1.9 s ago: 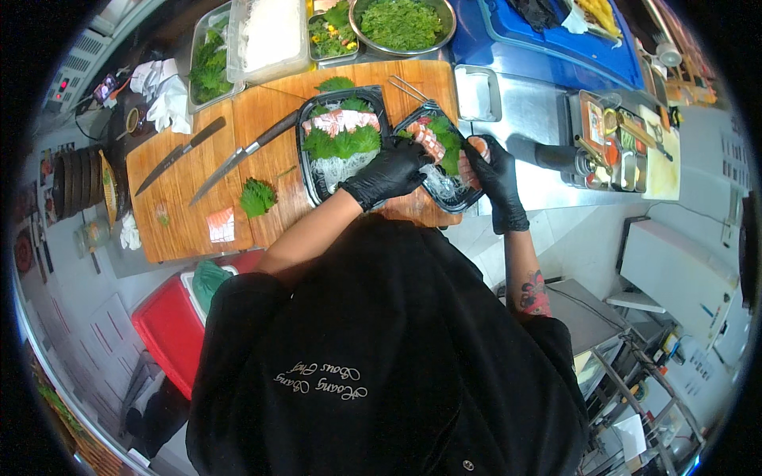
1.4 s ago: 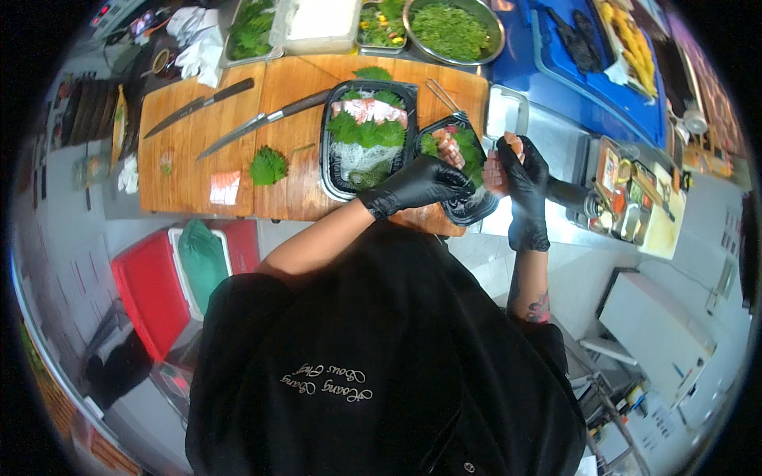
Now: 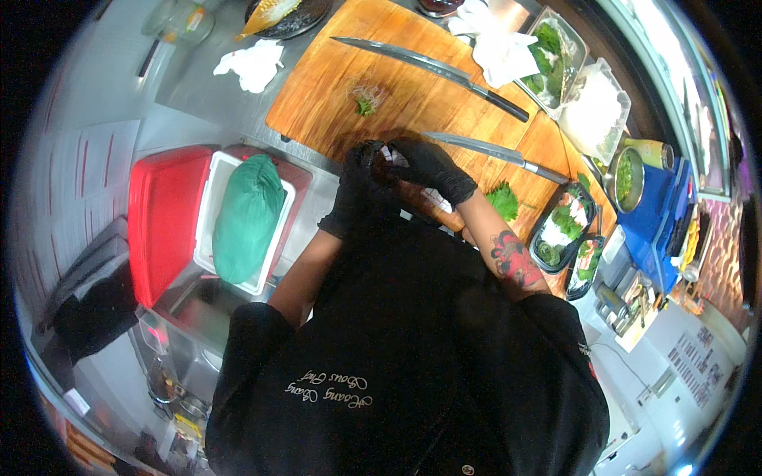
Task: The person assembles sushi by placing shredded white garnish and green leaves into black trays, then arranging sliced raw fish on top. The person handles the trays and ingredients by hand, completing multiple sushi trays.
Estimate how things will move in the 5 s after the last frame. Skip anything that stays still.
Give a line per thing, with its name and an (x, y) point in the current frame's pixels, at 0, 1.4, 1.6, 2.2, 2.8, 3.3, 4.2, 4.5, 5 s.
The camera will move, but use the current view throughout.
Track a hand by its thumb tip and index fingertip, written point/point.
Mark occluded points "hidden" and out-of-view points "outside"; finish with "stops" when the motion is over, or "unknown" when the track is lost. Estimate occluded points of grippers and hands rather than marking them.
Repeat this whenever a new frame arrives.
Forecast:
row of raw fish slices: (389, 156) (397, 156) (398, 160) (396, 161) (391, 161) (391, 161) (389, 164) (393, 159) (405, 140)
left hand: (395, 183)/(379, 144) (392, 169)/(395, 141) (390, 165)/(393, 147) (390, 167)/(393, 153) (394, 169)/(397, 155) (399, 168)/(395, 149) (382, 168)/(390, 150) (390, 166)/(392, 155) (401, 150)/(402, 138)
right hand: (389, 160)/(392, 146) (404, 159)/(410, 146) (406, 155)/(412, 148) (400, 161)/(406, 151) (396, 168)/(401, 155) (394, 169)/(397, 153) (395, 172)/(398, 156) (400, 169)/(403, 154) (414, 149)/(415, 135)

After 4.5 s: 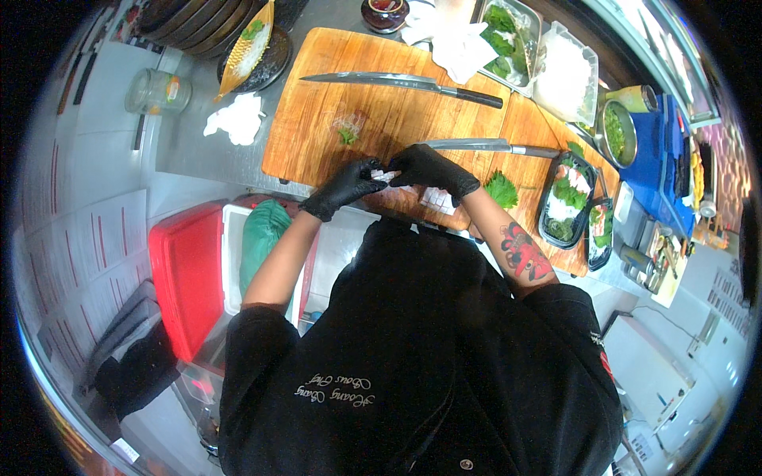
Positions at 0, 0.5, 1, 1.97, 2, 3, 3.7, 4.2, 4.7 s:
row of raw fish slices: (386, 177) (391, 157) (397, 179) (387, 159) (388, 158) (384, 157) (379, 160) (499, 166) (567, 201)
left hand: (384, 184)/(384, 174) (389, 167)/(387, 155) (396, 188)/(394, 173) (388, 176)/(375, 154) (388, 175)/(376, 153) (389, 167)/(379, 156) (379, 172)/(377, 163) (493, 180)/(494, 165) (564, 207)/(564, 198)
right hand: (395, 185)/(394, 170) (402, 163)/(399, 150) (407, 187)/(399, 175) (403, 166)/(399, 138) (403, 163)/(400, 136) (395, 157)/(393, 149) (383, 169)/(380, 157) (503, 182)/(499, 161) (566, 209)/(569, 191)

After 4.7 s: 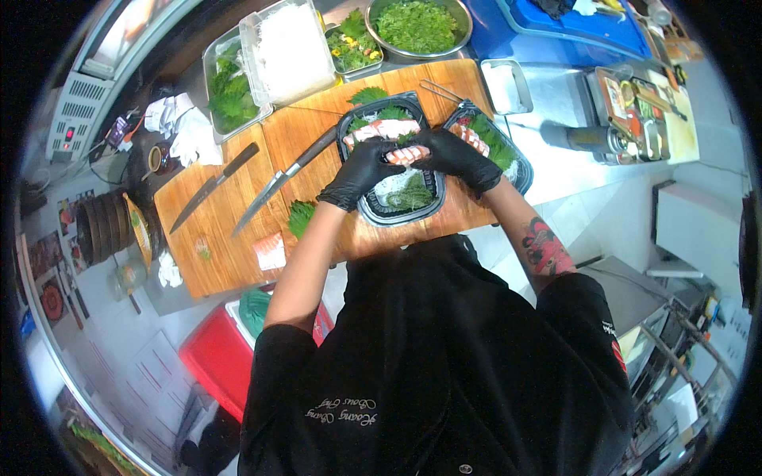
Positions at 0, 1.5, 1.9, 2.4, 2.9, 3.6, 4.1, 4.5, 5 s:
row of raw fish slices: (470, 138) (467, 141) (467, 140) (463, 139) (461, 142) (470, 136) (472, 136) (482, 137) (488, 138)
left hand: (405, 166)/(404, 154) (452, 132)/(451, 115) (463, 124)/(453, 122) (448, 138)/(455, 120) (460, 142)/(462, 124) (463, 140)/(470, 122) (469, 143)/(469, 122) (478, 146)/(487, 120) (475, 151)/(489, 123)
right hand: (413, 165)/(405, 140) (472, 157)/(478, 133) (472, 157)/(478, 135) (470, 153)/(475, 136) (465, 151)/(471, 137) (472, 149)/(477, 130) (469, 149)/(470, 126) (480, 146)/(474, 124) (475, 139)/(470, 129)

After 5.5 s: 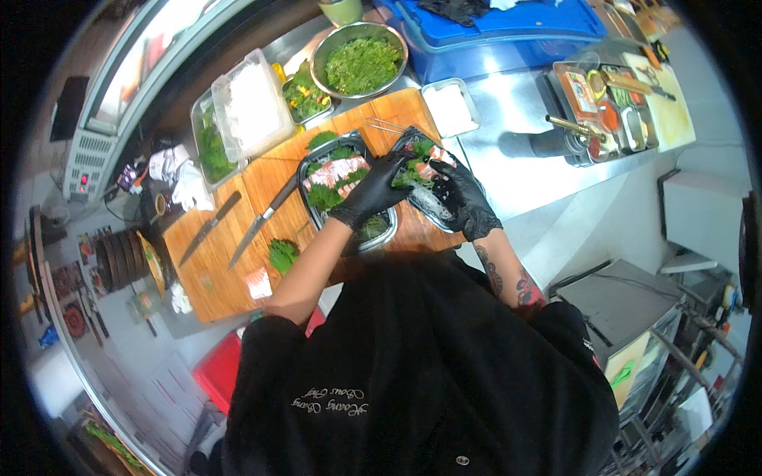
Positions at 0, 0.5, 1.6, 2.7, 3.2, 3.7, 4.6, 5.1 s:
row of raw fish slices: (436, 163) (444, 165) (453, 154) (462, 149) (465, 144) (372, 178) (235, 283) (237, 279)
left hand: (411, 187)/(415, 150) (438, 183)/(438, 175) (439, 184)/(441, 178) (435, 178)/(438, 164) (447, 182)/(447, 167) (343, 233)/(331, 213) (228, 282)/(233, 271) (235, 274)/(236, 270)
right hand: (435, 162)/(432, 155) (449, 160)/(448, 159) (462, 152)/(455, 149) (472, 148)/(469, 149) (477, 141)/(475, 146) (379, 182)/(372, 174) (227, 285)/(229, 279) (233, 275)/(227, 266)

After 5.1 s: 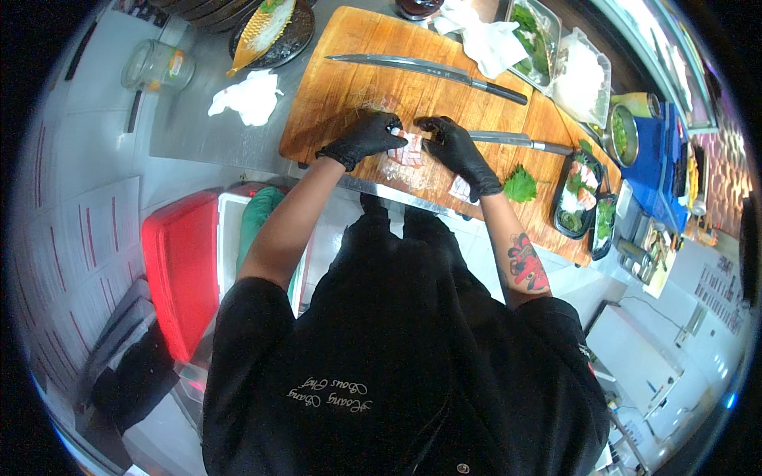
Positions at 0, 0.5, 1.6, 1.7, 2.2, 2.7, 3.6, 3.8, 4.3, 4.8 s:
row of raw fish slices: (406, 148) (401, 145) (405, 147) (405, 146) (406, 148) (402, 154) (407, 154) (409, 160) (409, 138) (393, 137)
left hand: (404, 139)/(396, 134) (393, 136)/(394, 132) (394, 140)/(396, 134) (394, 140)/(395, 133) (393, 141)/(393, 137) (399, 150)/(397, 142) (397, 163)/(397, 146) (398, 172)/(401, 156) (400, 147)/(400, 128) (397, 147)/(401, 137)
right hand: (424, 143)/(420, 125) (408, 161)/(418, 158) (418, 178)/(425, 172) (418, 176)/(424, 171) (416, 145)/(418, 129) (403, 162)/(399, 139) (414, 161)/(421, 145) (413, 168)/(420, 152) (415, 150)/(419, 123) (405, 145)/(403, 128)

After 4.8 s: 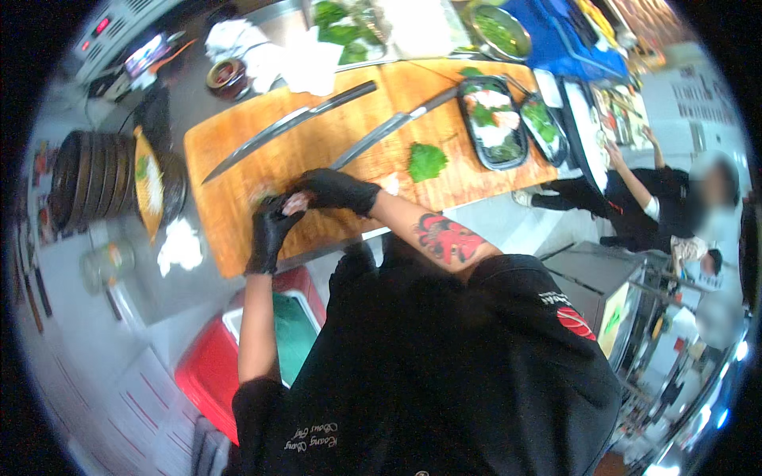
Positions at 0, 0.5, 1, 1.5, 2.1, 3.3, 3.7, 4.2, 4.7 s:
row of raw fish slices: (295, 203) (453, 135) (480, 127) (479, 127) (482, 124) stops
green shiso leaf: (426, 161) (426, 161) (426, 161) (426, 161) (426, 161) (430, 160) (492, 148) (498, 136) (501, 135)
left hand: (304, 210)/(302, 198) (460, 142)/(461, 133) (487, 131)/(485, 119) (477, 134)/(472, 116) (482, 129)/(475, 115) (414, 176)/(410, 168) (429, 175)/(415, 160) (422, 168)/(414, 169) (415, 172)/(410, 163)
right hand: (310, 201)/(300, 189) (463, 146)/(457, 123) (489, 135)/(483, 116) (499, 130)/(495, 112) (497, 126)/(494, 114) (428, 171)/(426, 159) (496, 155)/(493, 148) (502, 135)/(503, 132) (439, 172)/(443, 161)

